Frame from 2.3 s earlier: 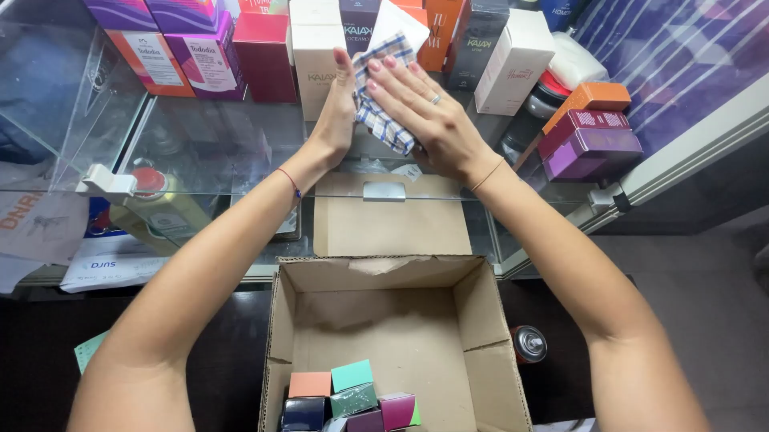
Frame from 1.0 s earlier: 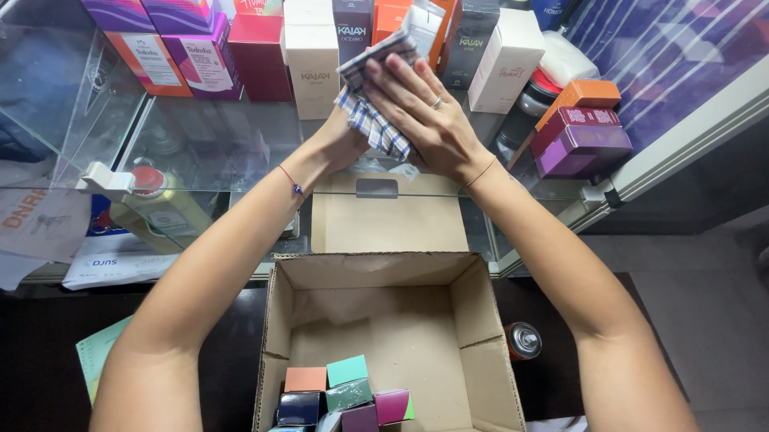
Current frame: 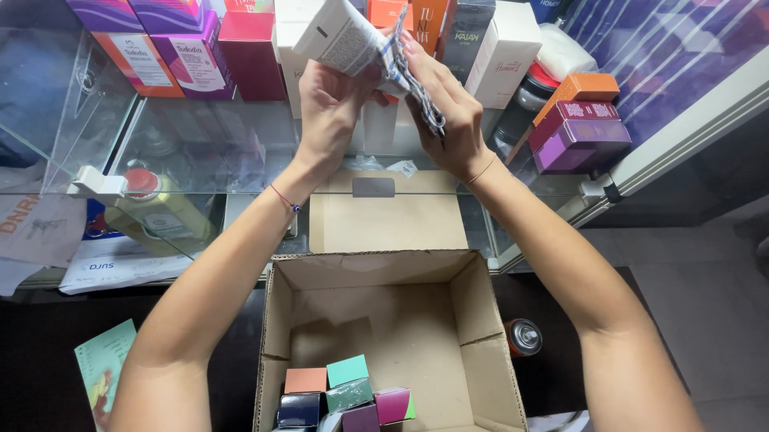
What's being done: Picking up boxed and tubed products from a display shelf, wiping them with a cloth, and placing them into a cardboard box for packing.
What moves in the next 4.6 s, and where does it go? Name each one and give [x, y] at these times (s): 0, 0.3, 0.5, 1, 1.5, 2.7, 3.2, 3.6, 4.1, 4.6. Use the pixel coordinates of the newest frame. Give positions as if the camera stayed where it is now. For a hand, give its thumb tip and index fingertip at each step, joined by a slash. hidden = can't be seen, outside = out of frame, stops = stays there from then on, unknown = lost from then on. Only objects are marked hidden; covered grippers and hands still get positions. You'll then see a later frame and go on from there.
blue and white plaid cloth: [410, 74] [438, 78] [418, 71] [418, 63] [420, 69] [407, 91] stops
white cosmetic tube: [348, 46] [385, 78] [418, 119] [430, 119] [416, 113] [158, 73] [147, 66] [125, 61] stops
mint green box: [347, 371] [347, 371] [347, 371] [347, 371] [347, 371] [347, 371] [347, 371] [347, 371] [349, 348] [352, 356]
left hand: [375, 69]/[370, 50] [410, 104]/[391, 68] [425, 134]/[433, 104] [413, 103]/[427, 96] [404, 115]/[412, 95] [127, 90]/[109, 6] [88, 40]/[107, 34] [326, 292]/[325, 296] [353, 398]/[369, 338] [319, 361]/[362, 343]
right hand: [412, 93]/[408, 55] [432, 77]/[410, 90] [435, 60]/[426, 102] [415, 63]/[419, 90] [407, 78]/[408, 76] [400, 82]/[399, 74] [400, 83]/[400, 76] [405, 83]/[404, 73] stops

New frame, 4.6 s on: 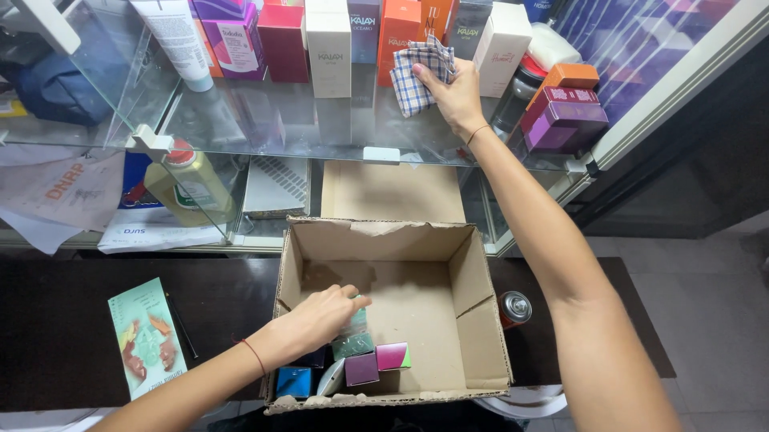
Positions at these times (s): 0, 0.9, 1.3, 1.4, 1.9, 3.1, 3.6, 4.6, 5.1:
blue and white plaid cloth: [419, 74] [429, 54] [448, 46] [438, 57] [438, 58] [397, 87] [406, 57] [378, 69] [435, 36]
mint green box: [356, 313] [380, 79] [405, 81] [415, 81] [407, 74] [389, 28] [384, 74] [407, 18] [400, 41]
left hand: [326, 318]/[365, 304] [384, 88]/[378, 34] [418, 108]/[414, 72] [427, 112]/[422, 88] [425, 72]/[424, 49] [369, 19]/[408, 22] [390, 41]/[408, 30] [376, 15]/[416, 38] [403, 47]/[410, 21]
right hand: [413, 66]/[415, 61] [433, 52]/[428, 40] [454, 50]/[453, 34] [438, 59]/[433, 40] [430, 66]/[427, 40] [398, 105]/[385, 86] [415, 91]/[401, 50] [372, 111]/[368, 63] [429, 56]/[435, 15]

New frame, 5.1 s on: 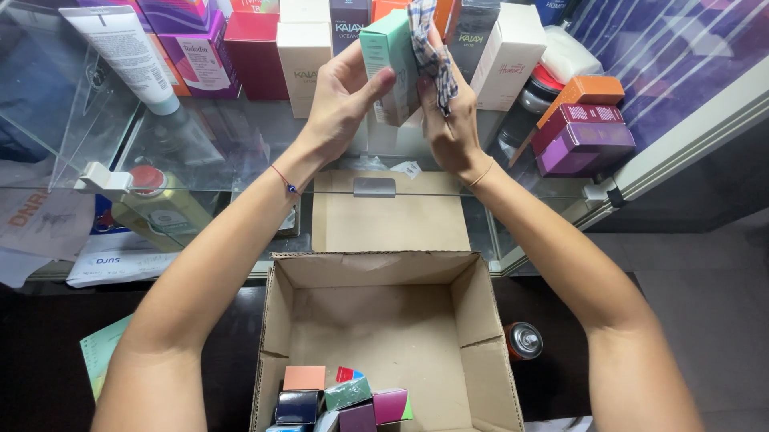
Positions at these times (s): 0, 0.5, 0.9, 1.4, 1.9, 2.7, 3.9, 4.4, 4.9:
blue and white plaid cloth: [431, 54] [434, 71] [409, 111] [436, 84] [439, 82] [550, 44] [512, 47] [515, 54] [453, 61]
mint green box: [389, 65] [381, 52] [376, 51] [378, 131] [373, 108] [456, 94] hidden [437, 65] [437, 65]
magenta and green box: [390, 406] [390, 406] [390, 406] [390, 406] [390, 406] [390, 406] [390, 406] [390, 406] [402, 394]
left hand: [393, 73]/[402, 38] [414, 91]/[351, 5] [409, 80]/[373, 20] [377, 122]/[385, 80] [359, 101]/[370, 65] [426, 102]/[441, 75] unknown
right hand: [425, 78]/[432, 29] [431, 78]/[439, 71] [421, 102]/[446, 104] [463, 75]/[466, 78] [468, 73]/[478, 99] [560, 66]/[568, 46] [533, 63]/[567, 46] [536, 54]/[547, 29] [473, 64]/[474, 38]

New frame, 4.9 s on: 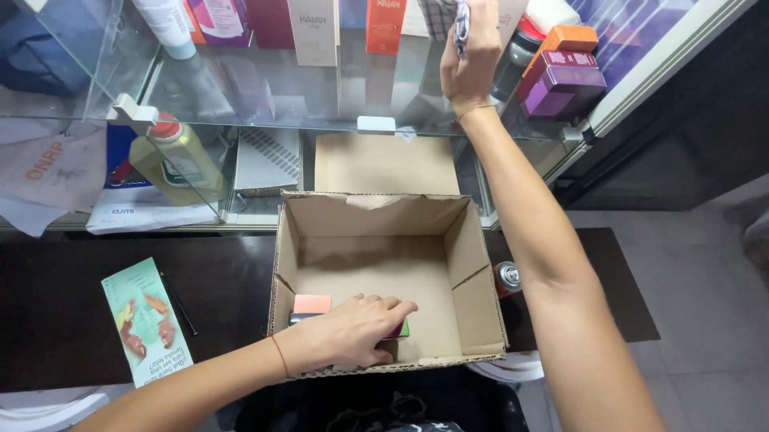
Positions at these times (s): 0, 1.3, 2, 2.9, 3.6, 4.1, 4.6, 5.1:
blue and white plaid cloth: [445, 19] [431, 19] [422, 12] [388, 54] [406, 25] [385, 55] [392, 36] [413, 14]
magenta and green box: [398, 328] [388, 42] [407, 52] [398, 1] [385, 46] outside outside [385, 38]
left hand: [386, 358]/[409, 314] [392, 50]/outside [422, 72]/[416, 52] outside outside/[414, 3] outside outside [393, 0]/[411, 5]
right hand: [463, 22]/outside [445, 28]/[441, 0] [435, 33]/outside [393, 84]/[369, 63] [408, 56]/[391, 23] [392, 82]/[370, 62] [403, 72]/[386, 34] [417, 62]/[402, 15]

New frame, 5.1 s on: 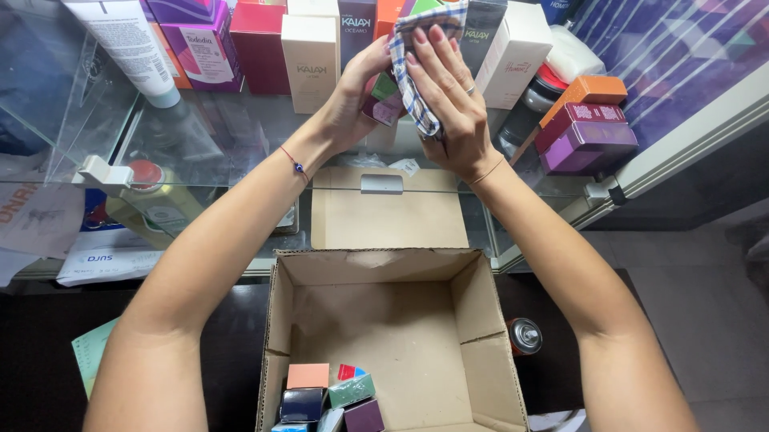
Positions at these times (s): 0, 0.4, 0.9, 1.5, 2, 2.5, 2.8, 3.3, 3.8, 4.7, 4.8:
blue and white plaid cloth: [423, 62] [384, 100] [419, 54] [436, 72] [421, 104] [445, 91] [497, 123] [496, 130] [492, 131] stops
magenta and green box: [389, 89] [380, 45] [395, 84] [395, 44] [409, 45] [421, 48] [440, 68] [475, 57] [481, 50] stops
left hand: [400, 47]/[419, 49] [372, 28]/[407, 40] [390, 43]/[423, 55] [400, 63]/[392, 47] [411, 74]/[395, 39] [417, 73]/[397, 14] [430, 91]/[429, 32] [464, 78]/[476, 16] [467, 74]/outside [364, 431]/[364, 390] [372, 426]/[372, 396]
right hand: [426, 116]/[409, 62] [410, 136]/[380, 100] [420, 96]/[415, 44] [425, 91]/[422, 58] [427, 87]/[414, 77] [459, 86]/[465, 87] [515, 117]/[530, 122] [516, 126]/[536, 146] stops

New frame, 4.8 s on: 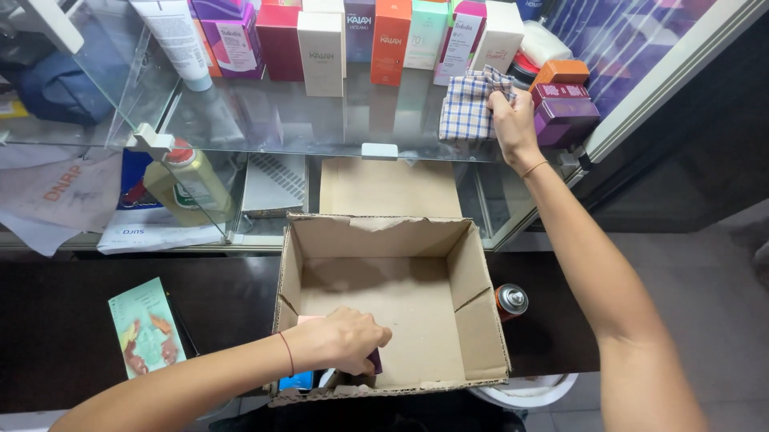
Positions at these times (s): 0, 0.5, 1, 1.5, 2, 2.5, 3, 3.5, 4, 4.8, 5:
blue and white plaid cloth: [472, 104] [471, 103] [471, 103] [472, 104] [470, 97] [466, 51] [380, 67] [379, 112] [378, 116] [412, 76] [421, 72]
dark green box: hidden hidden [359, 332] [398, 145] [399, 90] [399, 87] [369, 110] [375, 69] [375, 66] [388, 91] [391, 85]
left hand: [371, 370]/[372, 347] [383, 337]/[351, 333] [353, 325]/[356, 303] [393, 150]/[393, 95] [405, 81]/[400, 13] [416, 92]/[423, 74] [339, 34]/[401, 44] [334, 27]/[402, 70] [347, 26]/[395, 78] [412, 96]/[410, 62] [414, 96]/[411, 80]
right hand: [492, 100]/[509, 115] [490, 102]/[497, 114] [489, 103]/[491, 113] [490, 101]/[505, 111] [470, 95]/[470, 84] [469, 67]/[462, 48] [377, 111]/[373, 57] [383, 124]/[361, 118] [382, 127]/[360, 113] [407, 90]/[403, 53] [424, 78]/[406, 51]

